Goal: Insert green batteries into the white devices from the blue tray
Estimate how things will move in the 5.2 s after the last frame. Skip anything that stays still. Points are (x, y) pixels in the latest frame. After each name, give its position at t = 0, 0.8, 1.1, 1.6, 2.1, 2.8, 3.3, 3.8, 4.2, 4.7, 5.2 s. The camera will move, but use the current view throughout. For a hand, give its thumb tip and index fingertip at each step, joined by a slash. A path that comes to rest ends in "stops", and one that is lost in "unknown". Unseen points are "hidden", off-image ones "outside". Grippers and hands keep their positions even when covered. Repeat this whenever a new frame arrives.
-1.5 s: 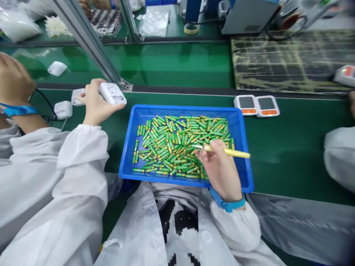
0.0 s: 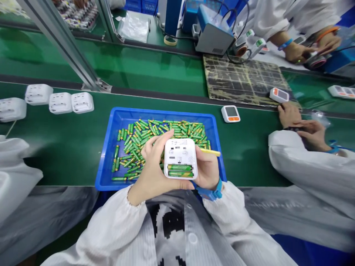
yellow-handled pry tool: (210, 152) (210, 162) (210, 175) (217, 161) (213, 157) (203, 157) (253, 139) (229, 114) (235, 158) (212, 184) (231, 230)
white device with orange buttons: (181, 158) (169, 151) (168, 153) (164, 154) (162, 155) (120, 123) (106, 99) (98, 100) stops
white device with orange buttons: (231, 113) (231, 113) (231, 113) (231, 113) (231, 113) (231, 113) (231, 113) (228, 109) (197, 151) (174, 169) (168, 175)
left hand: (197, 190)/(176, 134) (175, 160)/(167, 137) (169, 156)/(168, 141) (170, 163)/(160, 142) (171, 164)/(159, 143) (128, 135)/(112, 108) (118, 106)/(103, 97) (115, 124)/(92, 88) (194, 178)/(179, 136) (183, 182)/(166, 154) (175, 187)/(164, 165)
right hand: (190, 145)/(183, 144) (194, 150)/(184, 164) (180, 155)/(177, 172) (204, 145)/(192, 161) (197, 144)/(192, 161) (198, 145)/(195, 158) (248, 121)/(228, 121) (222, 107)/(232, 112) (213, 138)/(186, 141) (196, 157)/(166, 161) (189, 204)/(204, 210)

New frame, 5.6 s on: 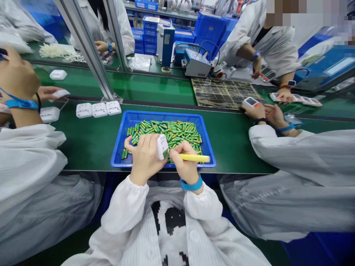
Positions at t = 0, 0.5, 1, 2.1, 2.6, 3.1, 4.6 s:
yellow-handled pry tool: (190, 157) (195, 151) (192, 148) (207, 123) hidden hidden (193, 103)
white device with orange buttons: (163, 147) (155, 148) (158, 143) (125, 93) (127, 103) (126, 106) (127, 98)
white device with orange buttons: (251, 103) (251, 103) (251, 103) hidden hidden (204, 113) (167, 113)
left hand: (166, 151)/(162, 139) (160, 153)/(151, 139) (165, 150)/(153, 135) (137, 100)/(120, 88) (134, 107)/(123, 97) (129, 107)/(125, 103) (168, 123)/(169, 102)
right hand: (171, 149)/(177, 156) (176, 145)/(183, 150) (179, 143)/(185, 147) (206, 116)/(214, 122) unknown

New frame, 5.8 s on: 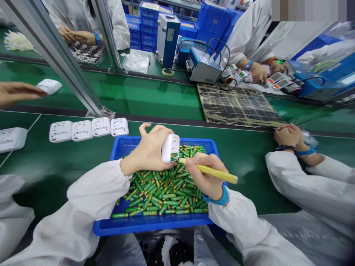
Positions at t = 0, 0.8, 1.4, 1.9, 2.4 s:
yellow-handled pry tool: (207, 170) (213, 164) (209, 154) (215, 160) (199, 150)
right hand: (186, 162)/(194, 168) (194, 157)/(202, 164) (194, 151)/(200, 160) (196, 152)/(206, 160) (193, 143)/(202, 151)

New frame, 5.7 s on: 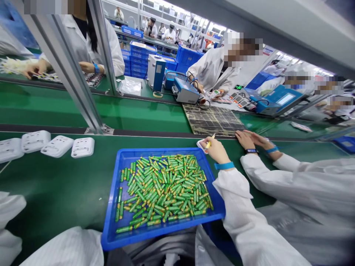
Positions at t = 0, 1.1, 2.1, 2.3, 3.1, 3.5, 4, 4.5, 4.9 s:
yellow-handled pry tool: (210, 142) hidden (207, 163) (205, 165) (203, 172) (212, 166) (215, 172) (190, 167) (190, 162)
white device with orange buttons: (203, 145) (172, 161) (174, 164) (174, 164) (170, 165) (171, 160) (170, 163) (169, 167) (127, 132)
right hand: (201, 142)/(204, 145) (175, 153)/(163, 154) (187, 163)/(198, 165) (186, 164)/(197, 167) (186, 166)/(191, 165) (192, 162)/(200, 168) (193, 165)/(200, 173) (182, 165)/(189, 162) (184, 164)/(193, 161)

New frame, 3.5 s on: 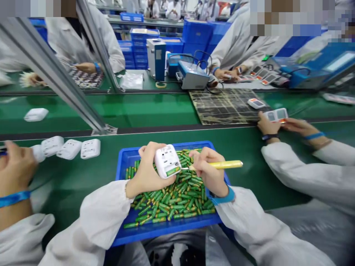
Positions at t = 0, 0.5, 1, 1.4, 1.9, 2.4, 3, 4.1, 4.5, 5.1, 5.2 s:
yellow-handled pry tool: (217, 166) (220, 174) (194, 164) (195, 158) (193, 158) (192, 157) (191, 156) (196, 148) (214, 123) (192, 118) (190, 121)
white device with orange buttons: (168, 161) (168, 164) (171, 165) (125, 132) (118, 143) (107, 147) (105, 144) stops
white device with orange buttons: hidden hidden hidden hidden hidden hidden hidden (261, 129) (235, 128) (191, 126) (175, 132)
left hand: (172, 172)/(167, 148) (175, 179)/(167, 150) (174, 176)/(170, 155) (131, 141)/(120, 127) (122, 155)/(118, 135) (107, 148)/(106, 139) (155, 154)/(154, 148) (154, 148)/(152, 144) unknown
right hand: (193, 162)/(204, 168) (193, 166)/(203, 175) (185, 162)/(194, 159) (188, 161)/(198, 158) (186, 157)/(198, 157) (186, 156)/(198, 157) (185, 154)/(197, 158) (189, 143)/(200, 149) (212, 115)/(210, 122) (188, 106)/(185, 110) (170, 120)/(180, 123)

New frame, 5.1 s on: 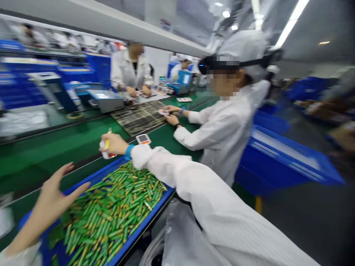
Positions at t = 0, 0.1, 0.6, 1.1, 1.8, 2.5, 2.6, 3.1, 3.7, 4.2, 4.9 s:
yellow-handled pry tool: (108, 141) (103, 146) (113, 151) (114, 170) (100, 225) (123, 163) (124, 162) (118, 165) (108, 176) (112, 166) (146, 143)
white device with orange buttons: (107, 149) (88, 161) (96, 186) (98, 187) (99, 195) (91, 189) (91, 189) (89, 191) (99, 191) (13, 191) (16, 215)
left hand: (90, 183)/(76, 162) (88, 184)/(68, 166) (99, 198)/(89, 177) (102, 198)/(92, 178) (99, 201)/(96, 191) (95, 201)/(83, 182) (95, 202)/(83, 182) (96, 202)/(84, 184) (100, 199)/(96, 183) (41, 196)/(9, 184) (9, 216)/(2, 207)
right hand: (99, 134)/(97, 138) (81, 153)/(94, 150) (108, 143)/(104, 153) (93, 187)/(104, 181) (101, 201)/(102, 206) (105, 177)/(114, 175) (106, 176)/(115, 174) (101, 180)/(112, 177) (96, 182)/(110, 177) (100, 171)/(116, 167) (141, 148)/(143, 145)

